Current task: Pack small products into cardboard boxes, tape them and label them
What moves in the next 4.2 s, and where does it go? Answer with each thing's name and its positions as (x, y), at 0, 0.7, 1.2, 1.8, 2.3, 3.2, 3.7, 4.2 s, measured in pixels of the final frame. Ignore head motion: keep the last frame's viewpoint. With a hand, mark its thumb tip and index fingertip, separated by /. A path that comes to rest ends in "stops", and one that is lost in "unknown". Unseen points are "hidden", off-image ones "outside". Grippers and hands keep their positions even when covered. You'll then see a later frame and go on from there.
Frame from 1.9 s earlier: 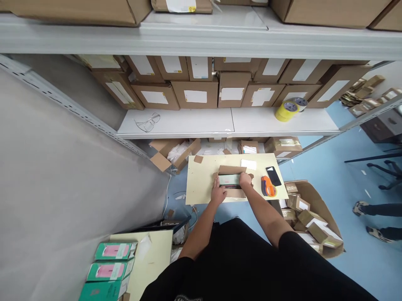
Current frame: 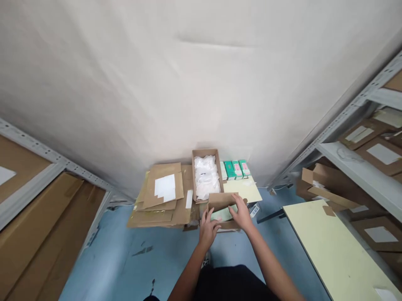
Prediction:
small cardboard shipping box: (224, 212) (210, 215) (211, 213) (210, 214) (235, 210) (372, 270) (366, 263) (361, 262)
pale green product box: (224, 214) (212, 216) (212, 213) (212, 214) hidden hidden hidden hidden
white padding sheet: hidden (205, 183) (206, 181) (210, 185) (233, 211) (372, 268) (366, 261) (363, 258)
left hand: (218, 226)/(220, 224) (204, 228)/(208, 223) (205, 226)/(208, 223) (206, 227)/(208, 222) (225, 227)/(228, 227) (345, 267)/(347, 268) (347, 254)/(345, 254) (341, 246)/(348, 238)
right hand: (231, 207)/(231, 195) (206, 179)/(206, 178) (207, 177)/(208, 176) (218, 185)/(215, 182) (230, 225)/(231, 216) outside outside outside

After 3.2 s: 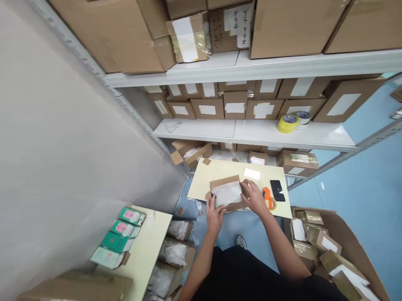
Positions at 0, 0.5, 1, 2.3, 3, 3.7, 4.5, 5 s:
small cardboard shipping box: (227, 195) (233, 180) (231, 184) (232, 182) (232, 184) (234, 182) (243, 183) (241, 184)
white padding sheet: (226, 194) (231, 179) (229, 181) (232, 179) hidden hidden hidden hidden
orange tape dispenser: (269, 198) (269, 198) (266, 195) (261, 193) (261, 193) (266, 193) (266, 188) (253, 177)
left hand: (223, 209)/(224, 207) (225, 187)/(226, 188) (221, 188)/(220, 176) (219, 182)/(220, 174) (221, 185)/(225, 180) (225, 185)/(228, 177) (233, 187)/(237, 178) (235, 188)/(239, 178)
right hand: (242, 193)/(240, 182) (245, 189)/(250, 182) (251, 190)/(262, 187) (240, 187)/(248, 183) (242, 191)/(249, 186) (259, 197)/(262, 198) (263, 197)/(265, 194) (252, 185)/(255, 182)

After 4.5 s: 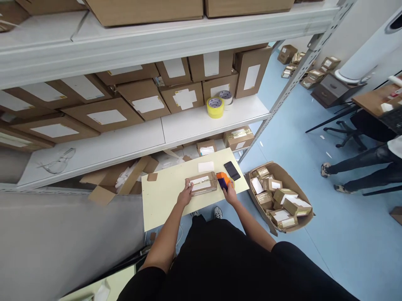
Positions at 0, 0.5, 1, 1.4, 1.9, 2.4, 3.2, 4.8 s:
orange tape dispenser: (223, 180) (205, 180) (201, 186) (199, 187) (203, 187) (204, 187) (205, 187) (208, 183)
left hand: (193, 194)/(194, 182) (195, 195)/(195, 182) (194, 194)/(193, 180) (198, 192)/(196, 182) (198, 191)/(196, 186) (197, 191)/(196, 186) (204, 191)/(202, 184) (180, 190)/(181, 189)
right hand: (224, 188)/(225, 184) (208, 187)/(211, 182) (204, 192)/(208, 191) (205, 194)/(206, 191) (227, 175)/(226, 174) (227, 179)/(228, 177) (208, 192)/(210, 187) (205, 183)/(214, 180)

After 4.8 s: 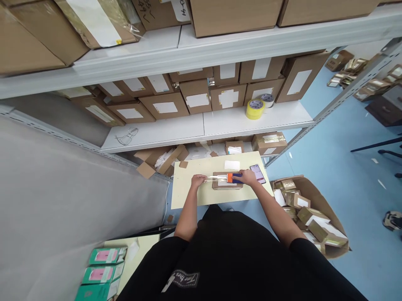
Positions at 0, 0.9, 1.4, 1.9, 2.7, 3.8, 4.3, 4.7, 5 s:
small cardboard shipping box: (226, 181) (226, 181) (225, 179) (225, 179) (211, 178) (218, 174) (220, 176) (227, 177) (228, 176)
orange tape dispenser: (235, 177) (232, 178) (231, 177) (252, 177) (212, 170) (224, 174) (219, 173) (232, 176) (256, 181)
left hand: (208, 178)/(208, 177) (213, 183)/(210, 182) (215, 177)/(214, 176) (213, 176)/(213, 176) (204, 168)/(206, 168) (207, 163)/(206, 163) (210, 168)/(211, 169) (217, 169)/(215, 169) (217, 168)/(216, 169)
right hand: (232, 177)/(240, 177) (228, 177)/(236, 176) (230, 178)/(237, 176) (252, 176)/(260, 176) (212, 169)/(220, 169) (226, 172)/(232, 175) (220, 172)/(224, 172) (232, 174)/(237, 173) (258, 178)/(262, 179)

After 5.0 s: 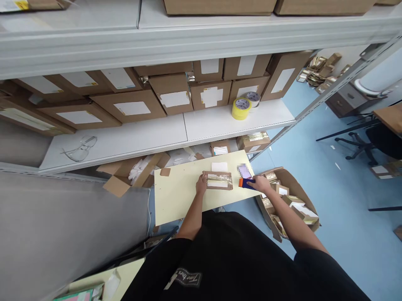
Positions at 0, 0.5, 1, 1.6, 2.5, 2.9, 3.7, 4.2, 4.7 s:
small cardboard shipping box: (217, 181) (201, 178) (200, 179) (200, 180) (199, 184) (202, 176) stops
orange tape dispenser: (247, 183) (208, 177) (216, 176) (223, 181) (230, 184) stops
white label sheet: (219, 166) (219, 166) (219, 166) (219, 166) (219, 166) (219, 166) (219, 167) (221, 166) (226, 171)
left hand: (205, 175)/(204, 175) (189, 171)/(189, 170) (192, 176)/(190, 173) (192, 178)/(189, 176) (193, 185)/(189, 180) (199, 188)/(192, 178) (207, 202)/(203, 182) (206, 200)/(204, 182) (210, 189)/(206, 179)
right hand: (249, 182)/(253, 182) (210, 175)/(215, 174) (217, 174)/(222, 171) (216, 180)/(216, 180) (207, 190)/(204, 181) (220, 184)/(218, 173) (221, 167)/(226, 168) (228, 166)/(227, 167) (235, 172)/(235, 175)

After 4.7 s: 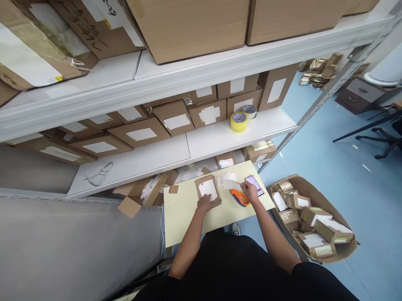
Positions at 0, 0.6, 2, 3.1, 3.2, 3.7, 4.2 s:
white label sheet: (232, 185) (235, 186) (232, 191) (249, 182) (247, 182) (250, 186) (220, 188)
left hand: (217, 204)/(213, 194) (225, 187)/(226, 187) (229, 190)/(228, 190) (228, 181)/(226, 181) (233, 182)/(233, 183) (236, 174)/(238, 174) (224, 198)/(222, 197)
right hand: (242, 184)/(242, 188) (241, 188)/(247, 193) (244, 186)/(241, 188) (260, 181)/(256, 181) (255, 185)/(254, 180) (256, 189)/(256, 178) (233, 187)/(232, 183)

